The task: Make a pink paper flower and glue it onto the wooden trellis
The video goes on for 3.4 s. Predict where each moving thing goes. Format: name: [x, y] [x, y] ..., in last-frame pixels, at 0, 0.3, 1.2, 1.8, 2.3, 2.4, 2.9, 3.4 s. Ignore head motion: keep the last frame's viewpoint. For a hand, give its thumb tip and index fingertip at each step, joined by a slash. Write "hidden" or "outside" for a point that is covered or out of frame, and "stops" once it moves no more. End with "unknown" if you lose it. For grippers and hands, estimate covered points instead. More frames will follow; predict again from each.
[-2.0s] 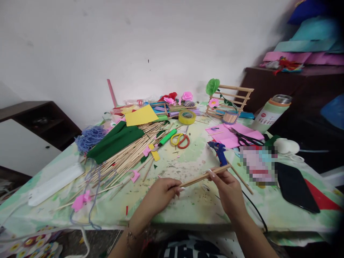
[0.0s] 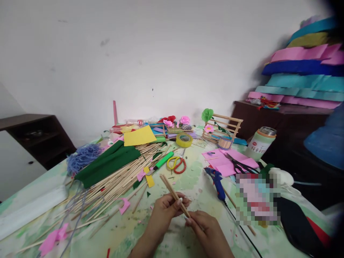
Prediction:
wooden stick: [177, 199] [176, 200] [175, 214] [176, 213] [177, 217] [176, 216] [177, 216] [184, 217]
wooden stick: [178, 198] [178, 199] [175, 213] [176, 211] [177, 213] [176, 212] [177, 211] hidden
left hand: [184, 199]/[184, 197] [183, 198]/[184, 198] [160, 206]/[160, 209] [160, 207]/[163, 208] [160, 211]/[163, 214] [161, 210]/[163, 214] [158, 209]/[162, 207] [158, 213]/[160, 215]
right hand: [187, 218]/[182, 222] [187, 218]/[185, 230] [194, 219]/[188, 219] [194, 219]/[188, 219] [195, 220]/[191, 221] [196, 215]/[193, 218] [198, 218]/[195, 220] unknown

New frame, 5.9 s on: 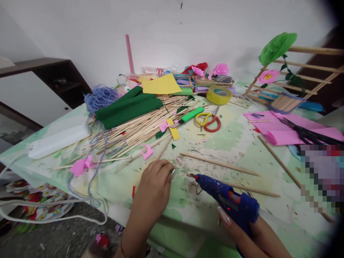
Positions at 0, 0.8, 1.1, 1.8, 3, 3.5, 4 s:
blue hot glue gun: hidden [227, 196] [228, 196] [230, 196] [231, 197] [236, 198] [245, 200]

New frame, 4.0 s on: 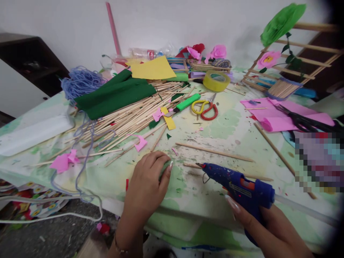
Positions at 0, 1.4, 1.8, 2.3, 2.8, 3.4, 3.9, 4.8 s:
blue hot glue gun: [243, 187] [238, 185] [242, 187] [245, 188] [251, 190] [258, 191] [262, 193] [277, 198]
right hand: [230, 204]/[223, 189] [228, 192]/[220, 179] [231, 193]/[223, 180] [234, 191]/[225, 177] [240, 194]/[229, 187] [248, 195]/[236, 190] [251, 196]/[240, 184] [266, 202]/[250, 193]

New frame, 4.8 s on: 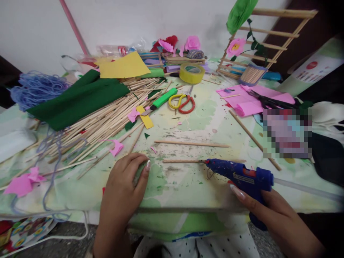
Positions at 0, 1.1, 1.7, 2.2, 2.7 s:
blue hot glue gun: [245, 177] [259, 181] [258, 180] [262, 180] [267, 180]
right hand: [234, 183]/[225, 176] [246, 192]/[235, 178] [245, 190]/[235, 177] [249, 189]/[239, 178] [254, 189]/[243, 178]

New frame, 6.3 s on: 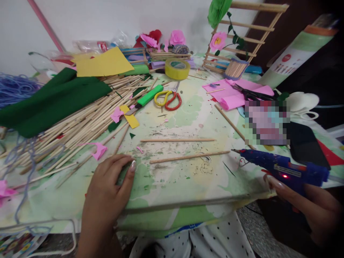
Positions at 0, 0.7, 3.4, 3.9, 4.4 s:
wooden stick: [178, 140] [178, 140] [178, 140] [179, 140] [181, 133]
blue hot glue gun: [286, 171] [271, 170] [241, 125] [238, 123] [238, 123]
left hand: [134, 167]/[134, 160] [134, 167]/[134, 160] [131, 144]/[133, 139] [141, 141]/[147, 138] [140, 135]/[141, 140]
right hand: [267, 180]/[263, 177] [255, 178]/[254, 176] [245, 134]/[249, 118] unknown

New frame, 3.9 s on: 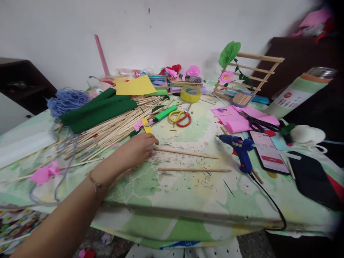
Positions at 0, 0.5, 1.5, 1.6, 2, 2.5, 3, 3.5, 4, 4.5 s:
wooden stick: [185, 153] [188, 147] [204, 208] [206, 208] [198, 177] [195, 169] [194, 168] [193, 168] [191, 166] [190, 166]
left hand: [154, 149]/[158, 147] [154, 144]/[154, 148] [167, 209]/[172, 208] [165, 209]/[168, 207] [155, 181]/[161, 176] [144, 171]/[150, 165] [147, 169]/[153, 164] [161, 170]/[166, 168] [158, 167]/[165, 161] [156, 166]/[163, 161]

